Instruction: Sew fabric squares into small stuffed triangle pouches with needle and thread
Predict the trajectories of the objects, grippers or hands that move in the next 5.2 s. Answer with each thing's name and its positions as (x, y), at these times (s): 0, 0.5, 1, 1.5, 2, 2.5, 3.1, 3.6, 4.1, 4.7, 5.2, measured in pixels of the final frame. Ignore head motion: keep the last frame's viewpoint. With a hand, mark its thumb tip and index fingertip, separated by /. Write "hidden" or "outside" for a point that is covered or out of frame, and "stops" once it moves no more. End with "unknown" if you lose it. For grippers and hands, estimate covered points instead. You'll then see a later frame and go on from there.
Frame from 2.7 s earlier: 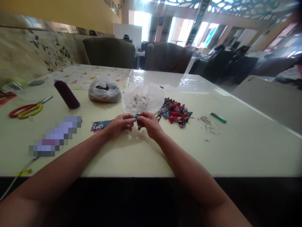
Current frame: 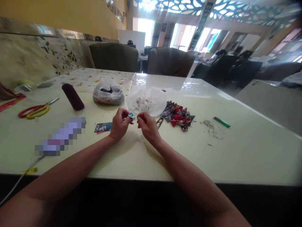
teal patterned fabric piece: (131, 116) (134, 119) (135, 119) (134, 119) (137, 123) (141, 117) (140, 118) (139, 119) (139, 120) (140, 121) (138, 119)
left hand: (133, 115)/(128, 115) (134, 119)/(131, 118) (135, 120)/(132, 118) (137, 118)/(131, 117) (139, 123)/(135, 120) (139, 119)/(135, 118) (139, 122)/(139, 121) (140, 121)/(140, 122) (141, 123)/(140, 124) (140, 121)/(142, 123) (139, 121)/(139, 122)
right hand: (137, 118)/(138, 119) (134, 120)/(136, 121) (137, 122)/(139, 124) (135, 120)/(137, 123) (136, 118)/(139, 121) (142, 113)/(145, 117) (141, 113)/(144, 118) (139, 115)/(142, 120) (141, 117)/(145, 121) (140, 117)/(144, 122) (139, 116)/(141, 122)

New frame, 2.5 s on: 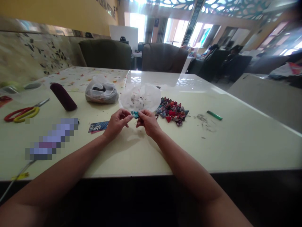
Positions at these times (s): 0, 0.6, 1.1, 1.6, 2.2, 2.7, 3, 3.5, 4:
left hand: (133, 117)/(129, 116) (133, 119)/(133, 119) (135, 118)/(134, 120) (135, 120)/(134, 121) (135, 119)/(137, 120) (134, 119)/(134, 120) (133, 118)/(133, 119) stops
right hand: (136, 110)/(140, 114) (135, 111)/(139, 115) (133, 113)/(137, 117) (135, 114)/(139, 118) (135, 115)/(139, 119) (133, 114)/(136, 119) (133, 115)/(137, 120) (135, 114)/(139, 120) (134, 118)/(135, 121)

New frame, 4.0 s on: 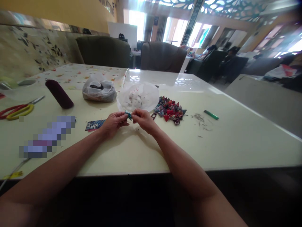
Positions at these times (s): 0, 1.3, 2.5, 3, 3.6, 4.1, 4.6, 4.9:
left hand: (129, 116)/(130, 116) (129, 115)/(129, 116) (130, 116)/(130, 116) (131, 119)/(133, 119) (131, 119)/(133, 118) (131, 121)/(133, 119) (129, 114)/(129, 116) (123, 108)/(123, 109)

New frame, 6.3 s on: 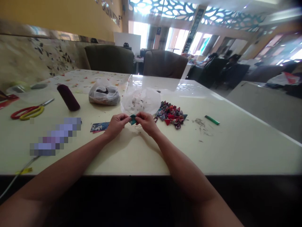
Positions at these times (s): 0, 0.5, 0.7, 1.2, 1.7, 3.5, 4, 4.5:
teal patterned fabric piece: (133, 119) (128, 116) (130, 118) (128, 117) (127, 118) (109, 107) (113, 109) (117, 112)
left hand: (132, 118)/(130, 121) (127, 113)/(126, 116) (129, 115)/(127, 117) (129, 114)/(128, 117) (128, 112)/(126, 117) (107, 103)/(105, 110) (110, 106)/(109, 111) (115, 108)/(115, 114)
right hand: (135, 118)/(136, 120) (137, 115)/(138, 117) (131, 119)/(132, 119) (130, 118)/(132, 121) (124, 126)/(124, 120) unknown

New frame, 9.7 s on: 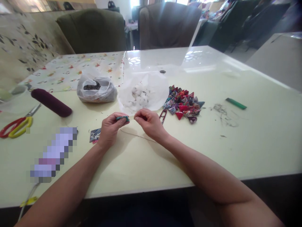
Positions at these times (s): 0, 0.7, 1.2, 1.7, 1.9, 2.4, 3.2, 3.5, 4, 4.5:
teal patterned fabric piece: (123, 119) (123, 120) (123, 119) (124, 120) (125, 120) (125, 119) (131, 119) (126, 123) (122, 119) (122, 119)
sewing needle with thread: (132, 119) (131, 120) (132, 119) (132, 120) (132, 120) (132, 120) (135, 117) (134, 112) (131, 118) (131, 119)
left hand: (127, 119)/(125, 118) (129, 120)/(128, 119) (128, 120)/(128, 119) (129, 120)/(128, 120) (129, 120)/(128, 120) (129, 120)/(128, 120) (131, 123)/(123, 109) (132, 122)/(127, 121) (126, 118)/(122, 117) (127, 119)/(123, 117)

